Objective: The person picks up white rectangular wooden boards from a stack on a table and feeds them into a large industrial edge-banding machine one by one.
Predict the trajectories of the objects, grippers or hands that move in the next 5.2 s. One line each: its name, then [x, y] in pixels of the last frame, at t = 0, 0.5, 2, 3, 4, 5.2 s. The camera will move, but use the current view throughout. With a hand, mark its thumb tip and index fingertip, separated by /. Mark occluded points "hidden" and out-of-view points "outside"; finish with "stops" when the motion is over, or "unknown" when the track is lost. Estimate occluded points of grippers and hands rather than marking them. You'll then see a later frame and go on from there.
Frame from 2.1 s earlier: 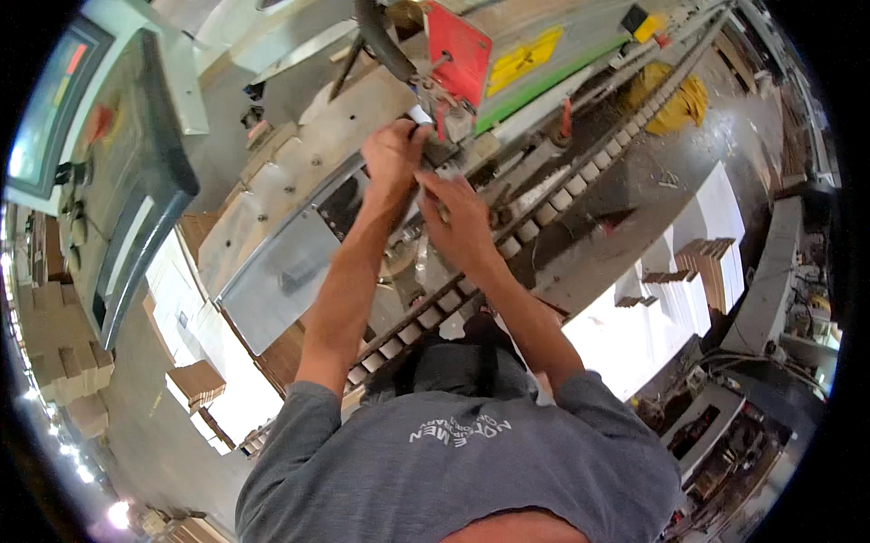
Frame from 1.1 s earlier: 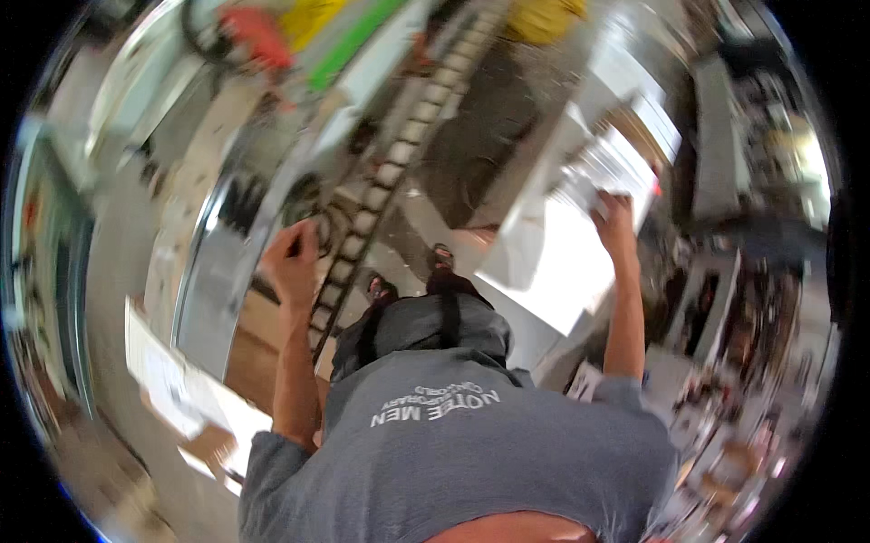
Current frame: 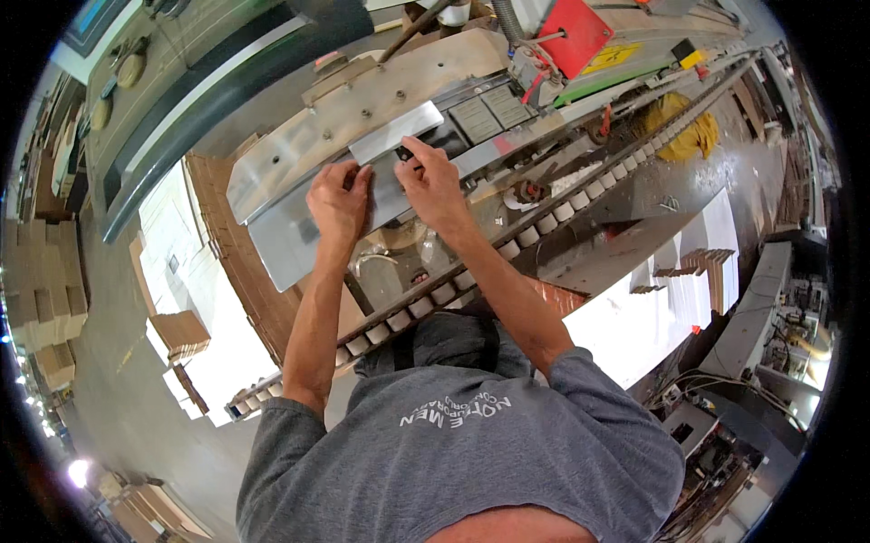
white rectangular board: [396, 133] [438, 112] hidden hidden hidden hidden
white rectangular board: hidden hidden [654, 310] [386, 148] [453, 106] hidden
left hand: [367, 169]/[354, 165] [405, 142]/[397, 142] [494, 243]/[492, 240] [351, 224]/[341, 217] [424, 131]/[410, 137] [470, 234]/[471, 228]
right hand: [401, 167]/[409, 141] [434, 142]/[445, 116] [648, 330]/[661, 317] [401, 180]/[402, 161] [441, 134]/[453, 112] [642, 323]/[657, 311]

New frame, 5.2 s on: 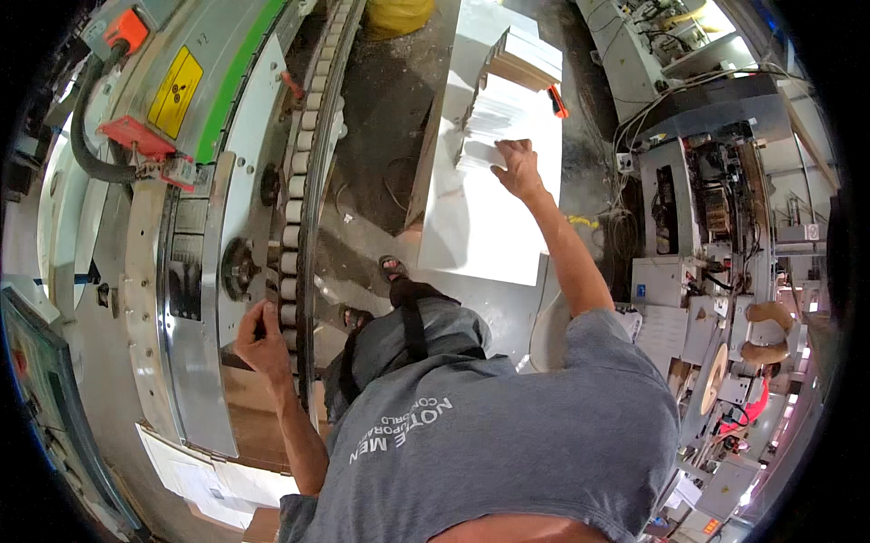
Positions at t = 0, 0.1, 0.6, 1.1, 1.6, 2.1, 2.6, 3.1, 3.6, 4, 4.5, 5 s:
white rectangular board: [488, 153] [489, 154] [256, 247] [170, 317] [170, 308] [173, 232] [178, 194] hidden hidden hidden hidden hidden
white rectangular board: hidden hidden hidden hidden hidden hidden hidden [479, 154] [425, 156] [193, 307] [166, 307] [168, 281]
left hand: [264, 308]/[262, 302] [266, 297]/[263, 292] [253, 334]/[249, 331] [216, 382]/[210, 382] [182, 345]/[176, 349] [182, 271]/[178, 277] [185, 199]/[180, 207] [235, 299]/[232, 295] [256, 317]/[252, 314] [245, 378]/[242, 376] [193, 356]/[183, 361] [182, 318]/[178, 324]
right hand: [495, 169]/[496, 145] [494, 166]/[492, 145] [283, 246]/[257, 231] [188, 317]/[176, 307] [191, 326]/[182, 304] [186, 259]/[176, 239] [251, 243]/[234, 224] [489, 172]/[491, 147] [438, 177]/[431, 150] [209, 294]/[184, 293] [190, 321]/[179, 307] [188, 306]/[174, 290]

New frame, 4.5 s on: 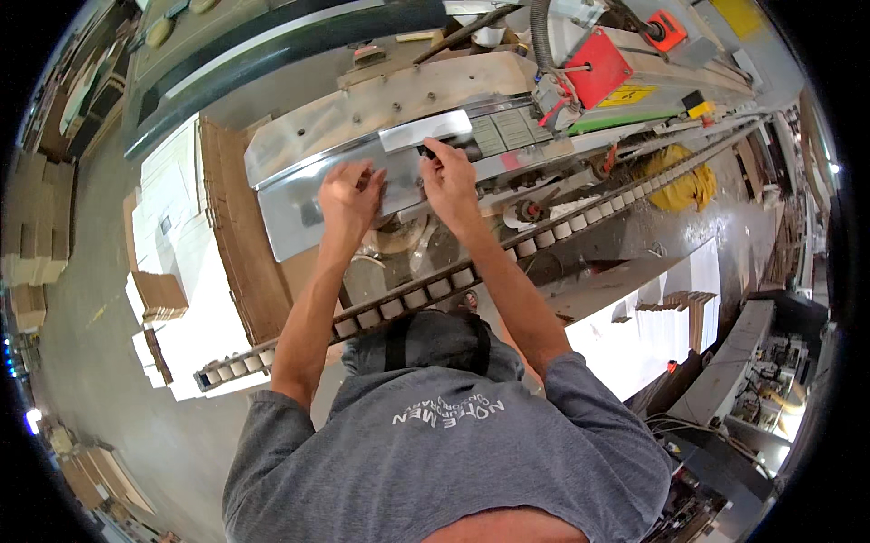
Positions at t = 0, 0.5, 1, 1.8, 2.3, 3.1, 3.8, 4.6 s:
white rectangular board: [426, 130] [447, 124] [505, 108] hidden hidden hidden hidden hidden
white rectangular board: hidden hidden hidden [624, 339] [631, 317] [420, 138] [456, 121] hidden
left hand: [382, 174]/[370, 163] [411, 148]/[400, 145] [491, 125]/[479, 125] [469, 198]/[467, 192] [458, 218]/[456, 213] [372, 173]/[363, 162] [424, 142]/[415, 143] [485, 129]/[480, 120]
right hand: [423, 162]/[429, 144] [432, 154]/[442, 133] [504, 134]/[518, 116] [621, 359]/[642, 348] [622, 334]/[635, 323] [428, 168]/[433, 150] [449, 145]/[464, 125] [583, 280]/[594, 263]

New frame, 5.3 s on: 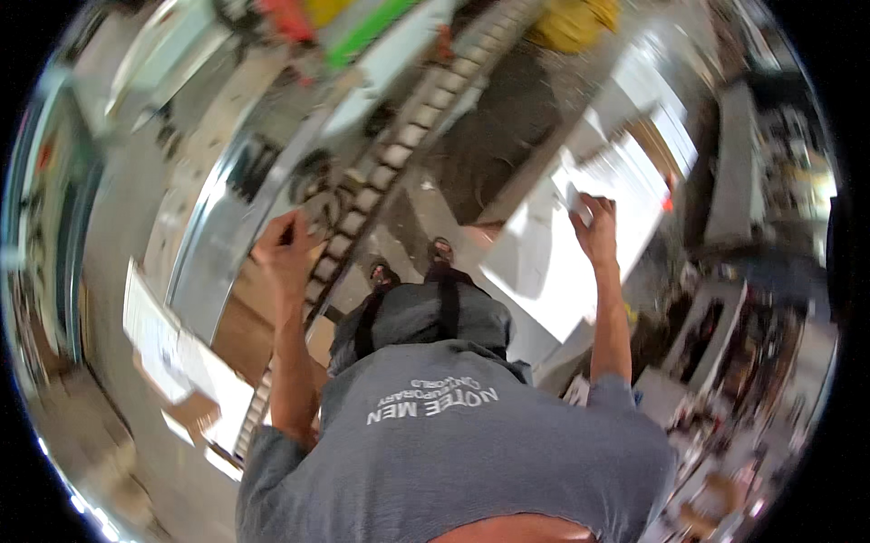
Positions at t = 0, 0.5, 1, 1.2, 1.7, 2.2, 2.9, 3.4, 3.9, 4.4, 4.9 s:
white rectangular board: [578, 205] [247, 188] [228, 172] [233, 168] [264, 120] [291, 83] hidden hidden hidden hidden hidden
white rectangular board: hidden hidden hidden hidden hidden hidden [577, 207] [277, 193] [228, 186] [230, 176] [277, 102]
left hand: [298, 216]/[296, 213] [246, 272]/[245, 269] [224, 223]/[213, 224] [226, 207]/[213, 208] [252, 159]/[246, 166] [299, 88]/[288, 98] [285, 196]/[281, 194] [244, 254]/[243, 252] [222, 242]/[213, 239] [222, 211]/[215, 209] [265, 137]/[259, 138]
right hand: [571, 214]/[576, 194] [271, 183]/[249, 168] [241, 198]/[241, 177] [239, 199]/[240, 174] [257, 156]/[260, 133] [339, 155]/[331, 131] [577, 228]/[584, 207] [310, 191]/[282, 173] [246, 203]/[242, 182] [239, 201]/[240, 175] [276, 131]/[278, 107]

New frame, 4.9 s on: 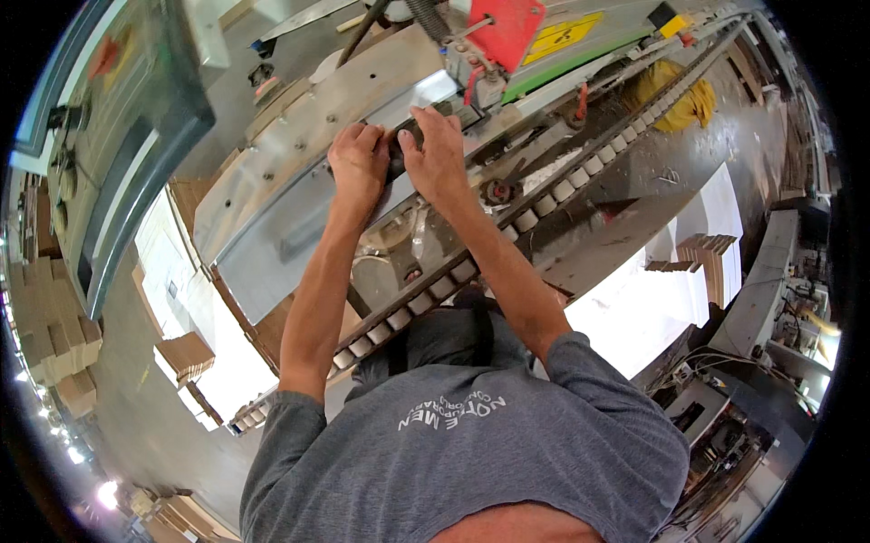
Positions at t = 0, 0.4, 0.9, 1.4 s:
white rectangular board: [415, 103] [439, 86] hidden hidden
left hand: [386, 134]/[379, 133] [423, 105]/[415, 100] [544, 341]/[550, 332] [606, 306]/[610, 295]
right hand: [405, 135]/[415, 109] [457, 180]/[461, 156] [581, 360]/[585, 347] [678, 314]/[700, 305]

